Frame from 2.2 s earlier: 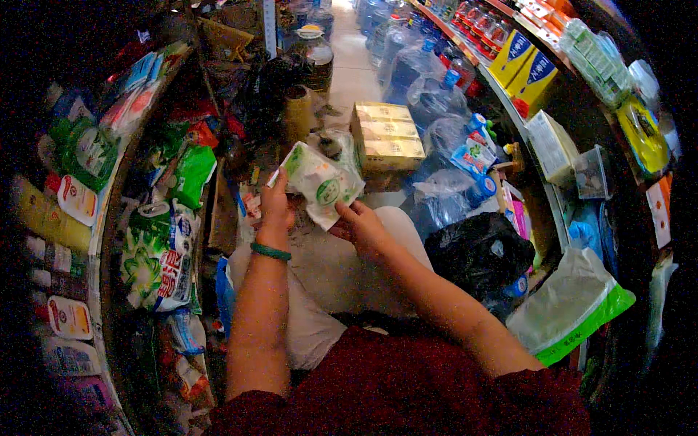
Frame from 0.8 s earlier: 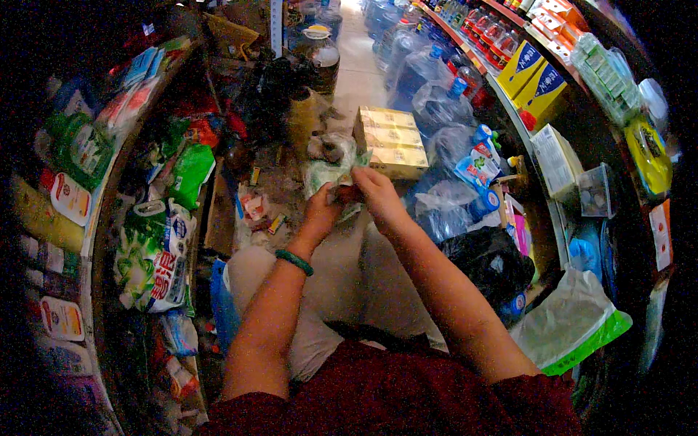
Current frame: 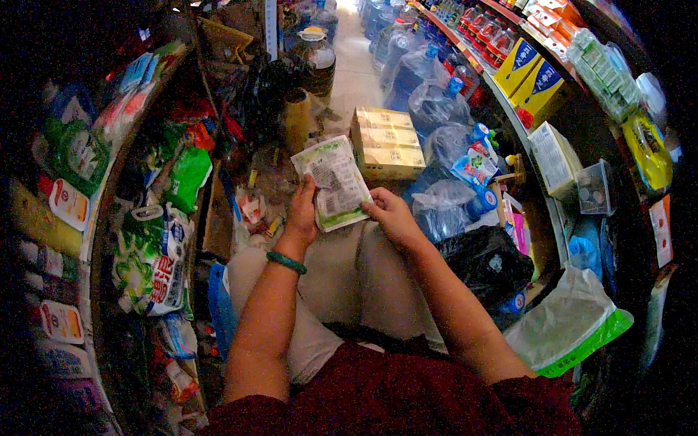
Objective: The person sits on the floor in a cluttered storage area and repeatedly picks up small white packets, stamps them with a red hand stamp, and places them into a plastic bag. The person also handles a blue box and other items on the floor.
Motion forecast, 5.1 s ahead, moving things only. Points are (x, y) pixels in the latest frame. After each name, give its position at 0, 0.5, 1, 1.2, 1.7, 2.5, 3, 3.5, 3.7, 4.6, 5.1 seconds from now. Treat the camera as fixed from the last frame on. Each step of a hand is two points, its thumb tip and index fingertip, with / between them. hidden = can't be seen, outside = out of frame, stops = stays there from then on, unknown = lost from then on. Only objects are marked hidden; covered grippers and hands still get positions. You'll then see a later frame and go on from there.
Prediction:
white and green packet: (332, 182) (332, 183) (312, 184) (315, 184) (312, 185) (312, 183) (312, 185) (315, 187) (317, 188) (262, 186) (252, 175)
black plastic bag: (486, 267) (486, 267) (486, 267) (471, 274) (467, 276) (468, 271) (470, 273) (469, 275) (471, 274) (453, 277) (453, 277)
small white and green packet: hidden hidden hidden hidden hidden hidden hidden hidden hidden (397, 189) (339, 187)
left hand: (309, 175)/(323, 173) (302, 173)/(319, 168) (278, 177)/(291, 170) (280, 176)/(293, 171) (279, 175)/(294, 170) (279, 173)/(293, 167) (274, 178)/(285, 170) (289, 176)/(303, 170) (287, 178)/(300, 174) (241, 183)/(255, 176) (221, 173)/(234, 163)
right hand: (362, 205)/(362, 200) (362, 206)/(363, 201) (447, 239)/(448, 237) (491, 258)/(493, 259) (491, 255)/(498, 249) (502, 234)/(502, 238) (488, 228)/(494, 223) (492, 247)/(494, 244) (493, 241)/(493, 237) (425, 171)/(420, 168) (352, 183)/(352, 179)

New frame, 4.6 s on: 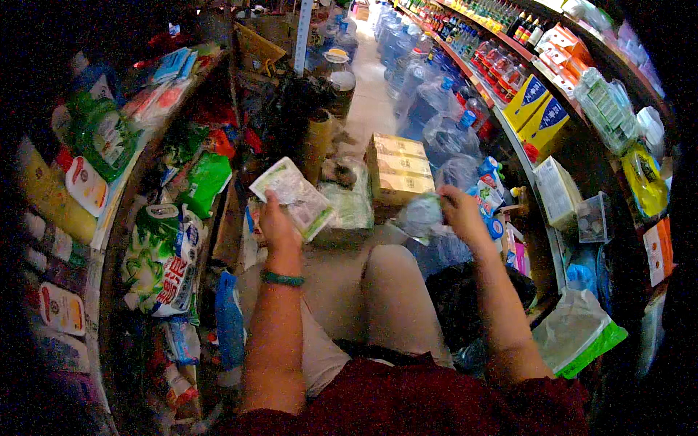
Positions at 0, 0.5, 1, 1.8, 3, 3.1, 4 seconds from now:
white and green packet: (292, 198) (286, 186) (292, 191) (298, 199) (300, 195) (301, 196) (293, 190)
small white and green packet: (420, 216) (360, 206) (366, 208) stops
left hand: (273, 192)/(286, 188) (258, 179)/(270, 172) (269, 183)/(282, 181) (274, 185)/(288, 184) (277, 184)/(292, 182) (278, 183)/(293, 182) (267, 181)/(282, 177)
right hand: (446, 201)/(442, 198) (373, 207)/(373, 203) (470, 241)/(467, 243) (493, 281)/(499, 277) (495, 284)/(493, 278) (495, 284)/(493, 279) (414, 211)/(417, 208)

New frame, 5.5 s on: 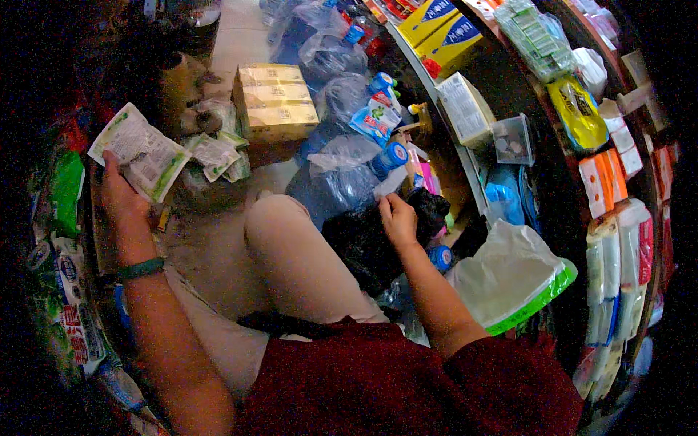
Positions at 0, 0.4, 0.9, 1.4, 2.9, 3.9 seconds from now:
small white and green packet: hidden hidden hidden hidden (358, 225) (217, 138)
right hand: (383, 200)/(387, 205) (401, 208)/(404, 196) (408, 195)/(411, 186) (413, 193)/(416, 185) (383, 209)/(385, 206) (228, 151)/(225, 149)

